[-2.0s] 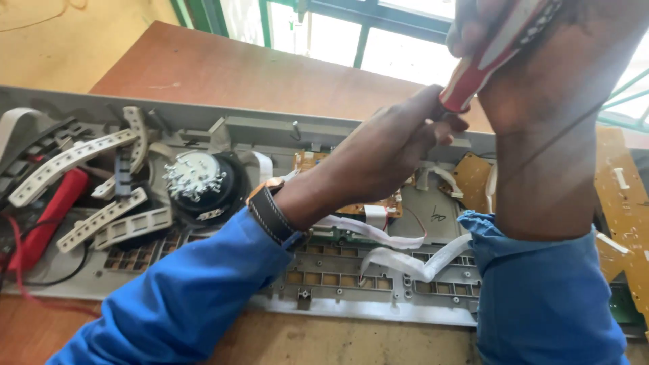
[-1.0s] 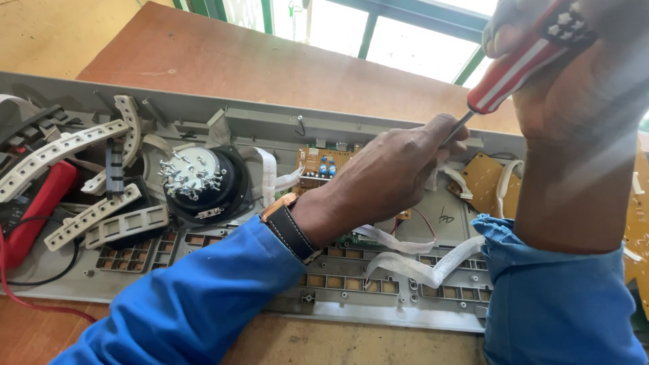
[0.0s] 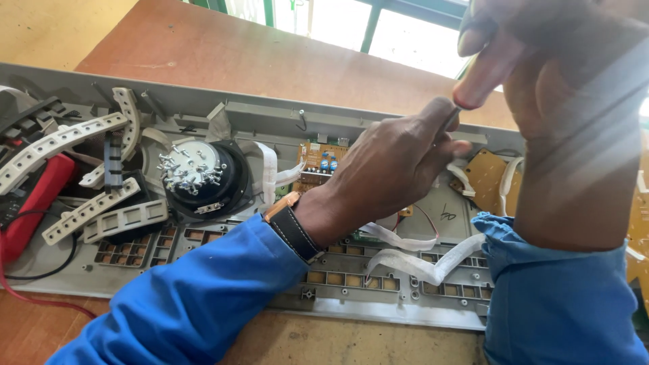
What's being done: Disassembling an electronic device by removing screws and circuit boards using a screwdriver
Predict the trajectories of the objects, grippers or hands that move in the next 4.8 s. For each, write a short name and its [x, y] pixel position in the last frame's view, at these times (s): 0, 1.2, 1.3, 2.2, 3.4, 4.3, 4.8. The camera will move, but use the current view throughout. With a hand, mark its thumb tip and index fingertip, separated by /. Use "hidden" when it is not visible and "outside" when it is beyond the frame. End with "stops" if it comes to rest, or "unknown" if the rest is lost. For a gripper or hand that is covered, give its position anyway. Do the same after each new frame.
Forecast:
stars-and-stripes screwdriver: [481, 81] [512, 63] [509, 62] [489, 48] [495, 34] [488, 54] [481, 46]
left hand: [456, 150]/[446, 134] [363, 132]/[369, 130] [360, 132]/[373, 132] [248, 125]/[253, 93] [435, 100]/[451, 106] [450, 109]/[435, 109] [445, 106]/[432, 110]
right hand: [547, 20]/[492, 52] outside/[569, 8] outside/[557, 7] outside outside outside outside

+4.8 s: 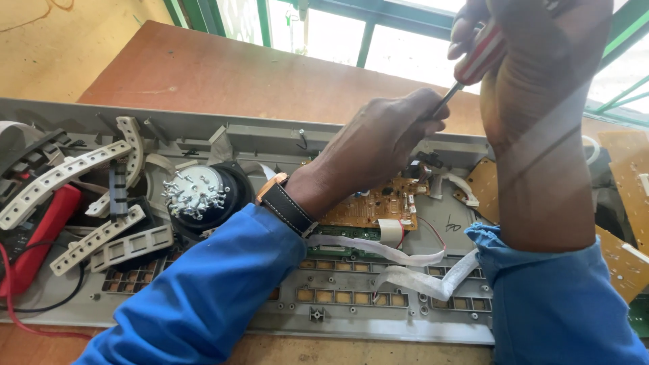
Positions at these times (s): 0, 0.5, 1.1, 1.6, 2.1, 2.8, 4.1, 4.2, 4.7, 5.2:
stars-and-stripes screwdriver: [475, 65] [462, 63] [458, 66] [464, 67] [496, 71] [469, 70] [399, 52] [396, 67] [379, 38] [390, 40]
left hand: [442, 122]/[429, 126] [431, 121]/[429, 120] [436, 127]/[418, 125] [432, 139]/[425, 129] [397, 148]/[392, 157] [246, 172]/[258, 142] [406, 112]/[401, 114] [400, 113]/[406, 106] [374, 82]/[381, 73] [387, 81]/[387, 97]
right hand: outside [467, 16]/[459, 62] outside/[456, 61] [486, 26]/[480, 53] outside/[558, 21] outside outside outside outside outside

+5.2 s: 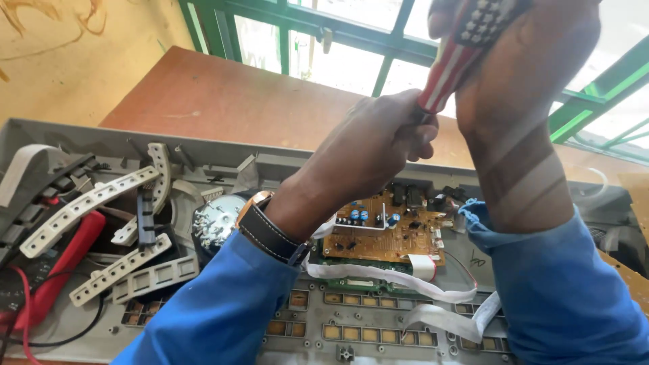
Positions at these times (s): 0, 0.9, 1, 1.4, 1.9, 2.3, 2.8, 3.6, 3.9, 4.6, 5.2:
stars-and-stripes screwdriver: [438, 89] [445, 94] [454, 101] [446, 91] [432, 90] [427, 97] [476, 89] [437, 101] [433, 102] [429, 102] [437, 97]
left hand: [430, 126]/[430, 141] [422, 152]/[437, 145] [422, 156]/[442, 147] [434, 152]/[415, 158] [417, 151]/[424, 140] [414, 154]/[416, 145] [411, 187]/[404, 170] [366, 188]/[385, 175] [401, 171]/[403, 160] [410, 160]/[420, 149] [417, 151]/[424, 149]
right hand: outside/[488, 1] outside outside/[493, 9] [457, 19]/[442, 49] [401, 38]/[420, 4] [377, 56]/[392, 37] outside/[501, 45] [427, 34]/[445, 61] [418, 42]/[435, 68] [416, 34]/[432, 52] [439, 37]/[436, 36]

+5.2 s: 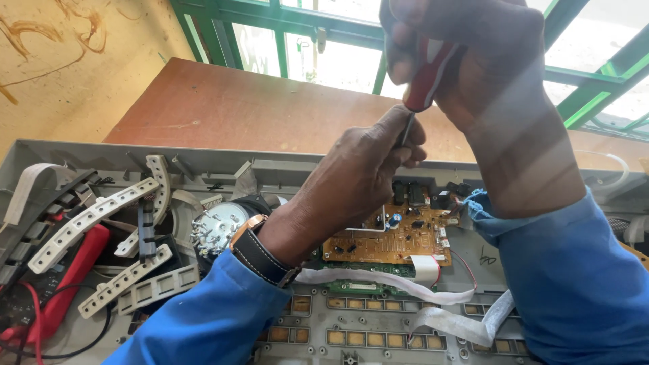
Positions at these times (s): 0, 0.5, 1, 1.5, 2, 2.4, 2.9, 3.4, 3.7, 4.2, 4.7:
stars-and-stripes screwdriver: [422, 91] [423, 95] [473, 61] [391, 108] [383, 109] [380, 98] [350, 113] [340, 102] [335, 92] [317, 90] [319, 108]
left hand: [410, 148]/[417, 147] [414, 155]/[413, 142] [360, 174]/[371, 184] [230, 197]/[240, 167] [322, 190]/[321, 149] [368, 158]/[358, 156] [341, 167]/[350, 155] [349, 162]/[334, 167] [338, 168]/[351, 157] [337, 157]/[342, 151] [358, 170]/[322, 159]
right hand: [417, 28]/[415, 28] [425, 44]/[427, 53] outside outside/[397, 24] outside/[391, 23] outside/[390, 54] outside/[353, 49] outside/[323, 38] outside/[324, 48] outside/[302, 27] [273, 67]/[313, 95]

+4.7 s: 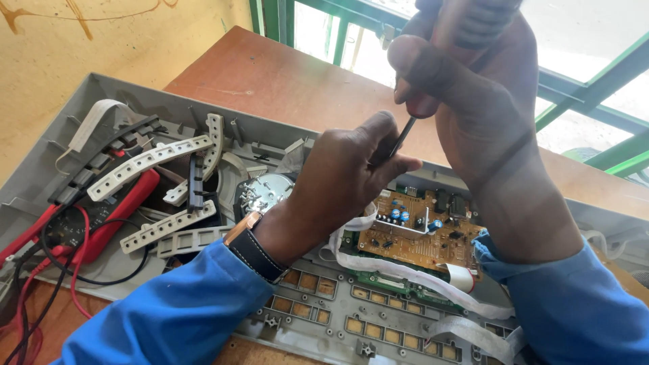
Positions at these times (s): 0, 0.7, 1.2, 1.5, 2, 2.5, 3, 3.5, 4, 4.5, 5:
stars-and-stripes screwdriver: [424, 99] [466, 105] [491, 97] [496, 92] [499, 106] [490, 94] [467, 90] [475, 142] [427, 173] [447, 192] [428, 208]
left hand: [422, 170]/[388, 151] [418, 171]/[408, 147] [371, 170]/[398, 171] [372, 185]/[394, 179] [375, 179]/[393, 173] [328, 159]/[344, 169] [294, 174]/[299, 146] [395, 223]/[406, 228] [394, 230]/[378, 236] [382, 228]/[399, 231] [378, 233]/[392, 236]
right hand: [393, 50]/[420, 86] [513, 19]/[506, 40] [541, 16]/[560, 59] [538, 26]/[554, 56] outside/[573, 69] [424, 78]/[449, 80] [402, 97]/[415, 90] [634, 43]/[417, 161] [606, 50]/[448, 94] unknown

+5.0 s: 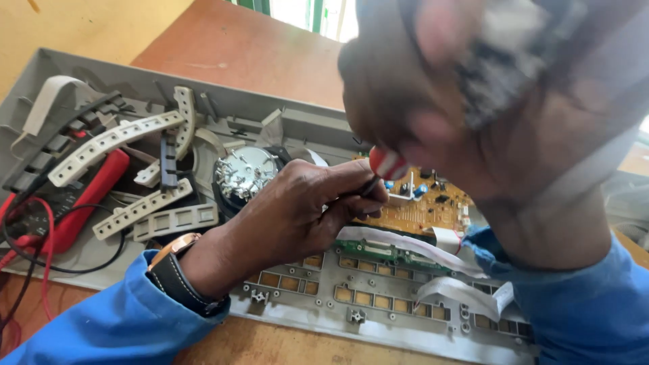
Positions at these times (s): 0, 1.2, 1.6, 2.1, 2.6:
stars-and-stripes screwdriver: [393, 158] [369, 120] [371, 104] [395, 93] [481, 109]
left hand: [357, 202]/[371, 203] [388, 201]/[347, 202] [388, 209]/[384, 163] [383, 203]/[377, 187] [361, 230]/[342, 223]
right hand: [585, 8]/[415, 57] outside/[428, 24] outside/[411, 20] [453, 38]/[386, 84] [594, 63]/[581, 88]

